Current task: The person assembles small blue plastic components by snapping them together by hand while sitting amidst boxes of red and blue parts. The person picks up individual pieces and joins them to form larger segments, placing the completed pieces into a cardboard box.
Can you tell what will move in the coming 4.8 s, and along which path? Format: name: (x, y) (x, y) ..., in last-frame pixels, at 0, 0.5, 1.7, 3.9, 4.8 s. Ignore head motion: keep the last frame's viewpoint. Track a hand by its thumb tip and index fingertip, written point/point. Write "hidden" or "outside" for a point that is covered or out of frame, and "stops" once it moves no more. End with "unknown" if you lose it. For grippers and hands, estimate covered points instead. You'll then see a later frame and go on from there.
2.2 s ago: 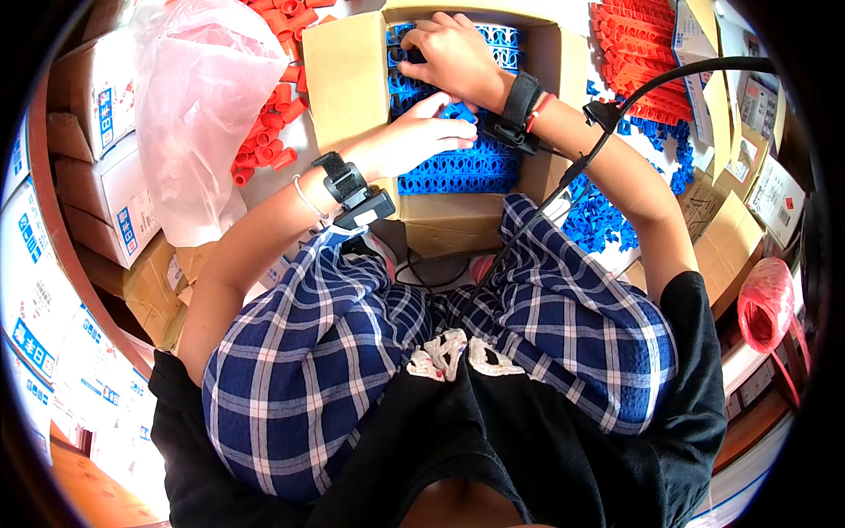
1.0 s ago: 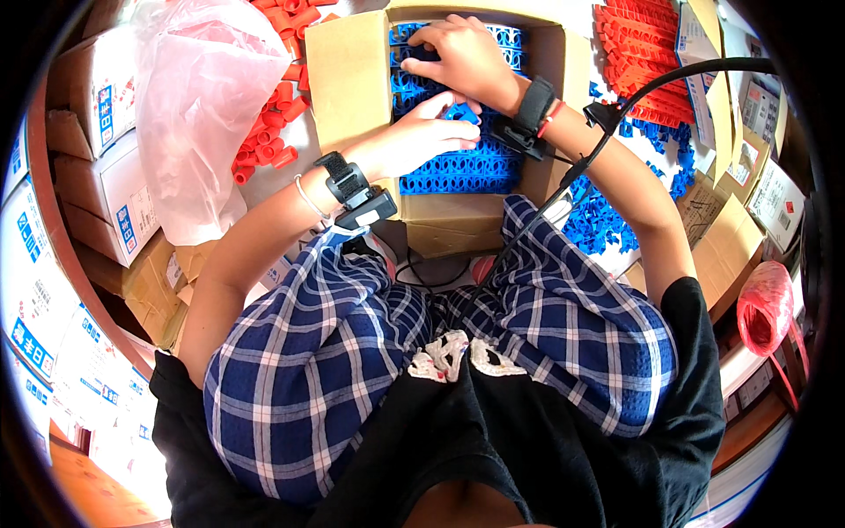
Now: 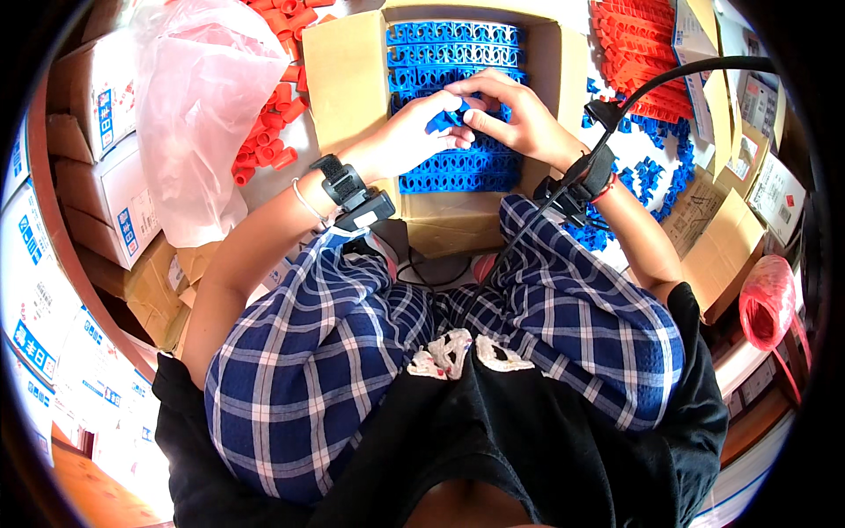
small blue plastic clip: (462, 108) (472, 103) (466, 111) hidden (416, 51)
right hand: (465, 120)/(456, 94) (472, 117)/(474, 98) (467, 95)/(472, 93) (425, 62)/(420, 50) (415, 55)/(407, 42)

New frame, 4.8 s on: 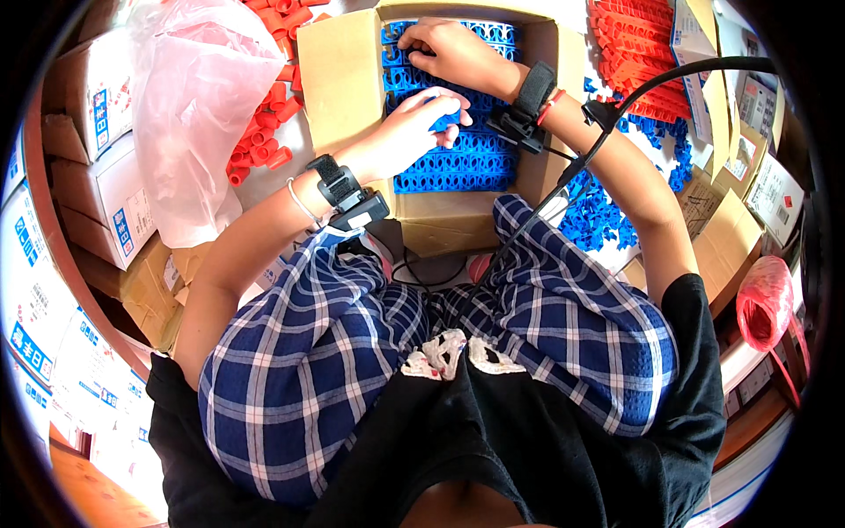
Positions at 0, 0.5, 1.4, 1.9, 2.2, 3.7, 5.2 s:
small blue plastic clip: (412, 50) (433, 51) hidden hidden hidden hidden hidden
small blue plastic clip: hidden hidden (447, 100) (449, 95) (459, 50) hidden hidden
right hand: (410, 54)/(402, 41) (425, 57)/(423, 36) (454, 113)/(461, 99) (452, 110)/(459, 97) (466, 59)/(469, 49) (444, 123)/(444, 97) (464, 118)/(453, 91)

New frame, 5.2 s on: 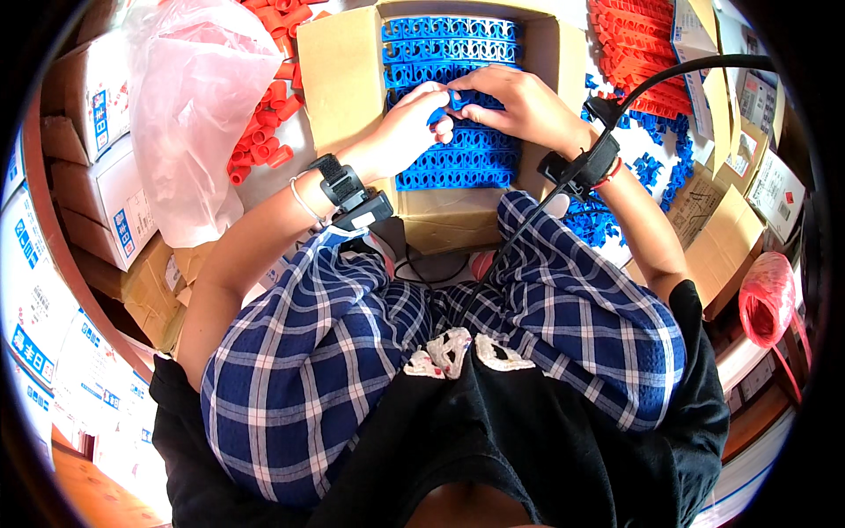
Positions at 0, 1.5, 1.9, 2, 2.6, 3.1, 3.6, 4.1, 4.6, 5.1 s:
small blue plastic clip: (454, 99) (470, 52) hidden hidden hidden hidden hidden hidden hidden hidden
left hand: (444, 93)/(453, 100) (447, 92)/(462, 100) (434, 77)/(464, 88) (430, 80)/(459, 89) (431, 75)/(469, 92) (438, 77)/(466, 88) (440, 78)/(467, 90) (446, 80)/(471, 93) (423, 79)/(451, 93) (405, 78)/(430, 89)
right hand: (466, 115)/(455, 88) (459, 59)/(456, 48) (457, 109)/(452, 93) (447, 122)/(441, 102) (444, 142)/(446, 121) (495, 56)/(495, 47) (484, 56)/(482, 50) (488, 58)/(485, 50) (644, 102)/(662, 98) (608, 108)/(634, 108)

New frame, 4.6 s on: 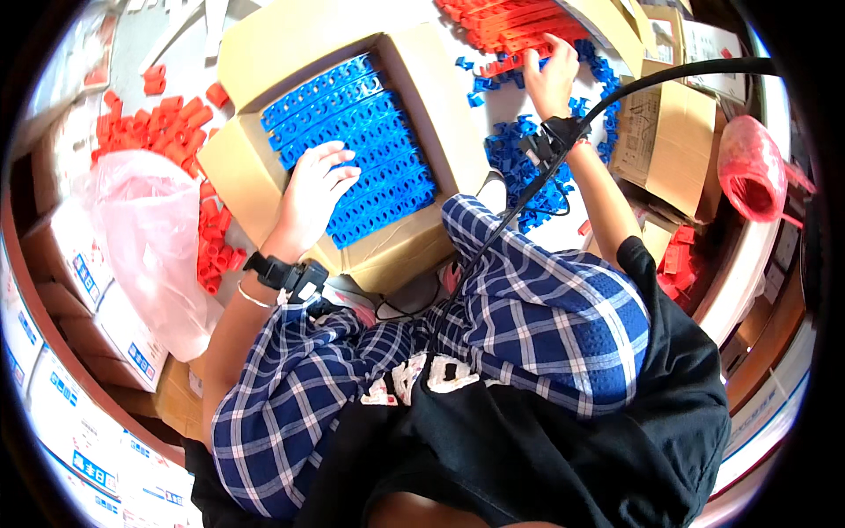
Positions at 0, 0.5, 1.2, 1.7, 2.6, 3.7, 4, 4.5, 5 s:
handful of blue plastic clips: hidden (524, 71) (480, 91) (473, 91) (493, 95) (334, 228) (351, 214) (356, 206) (357, 205)
left hand: (310, 148)/(342, 145) (299, 152)/(327, 149) (299, 152)/(325, 151) (304, 152)/(327, 151) (306, 153)/(329, 152) (331, 177)/(355, 181) (337, 172)/(367, 176) (350, 171)/(377, 178) (350, 172)/(379, 178)
right hand: (531, 50)/(546, 36) (505, 74)/(534, 60) (457, 99)/(490, 68) (459, 115)/(469, 83) (488, 103)/(491, 82) (354, 232)/(332, 217) (359, 198)/(338, 194) (369, 100)/(368, 92) (359, 86)/(356, 80)

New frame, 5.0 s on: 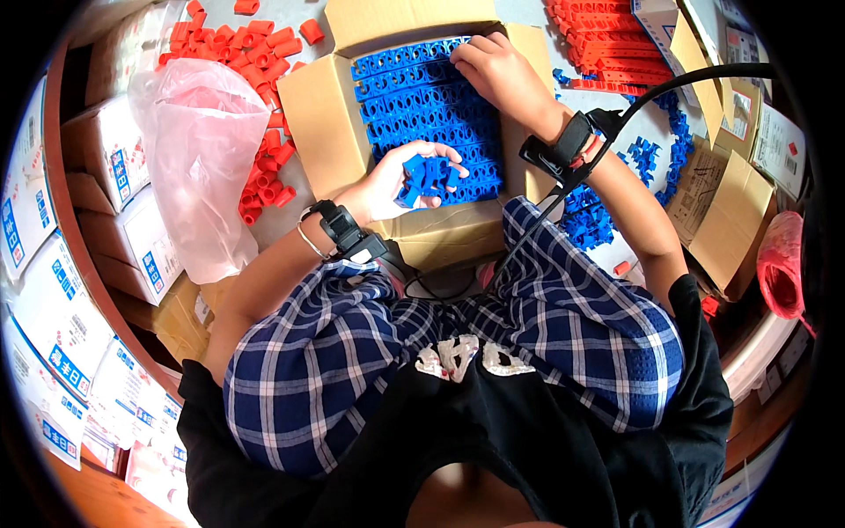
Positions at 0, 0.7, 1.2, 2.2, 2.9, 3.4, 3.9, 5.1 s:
right hand: (462, 65)/(460, 59) (466, 71)/(441, 46) (468, 68)/(439, 49) (461, 71)/(450, 55) (462, 75)/(460, 66) (461, 77)/(461, 68) (459, 77)/(462, 69) (447, 148)/(449, 133)

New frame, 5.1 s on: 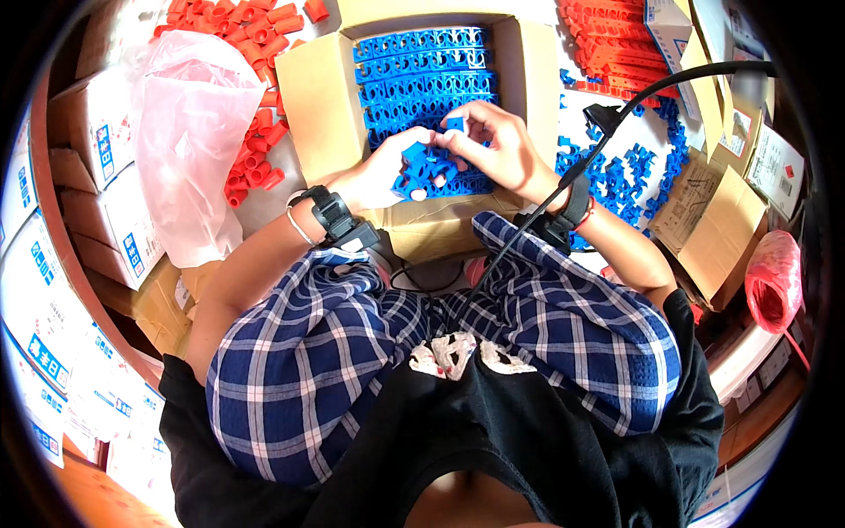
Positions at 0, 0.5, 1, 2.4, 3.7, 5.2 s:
small blue plastic clip: (454, 125) (496, 59) (483, 56) stops
right hand: (449, 138)/(450, 124) (494, 72)/(490, 42) (494, 54)/(473, 40) (485, 58)/(471, 46) (504, 70)/(491, 48) (488, 67)/(487, 47)

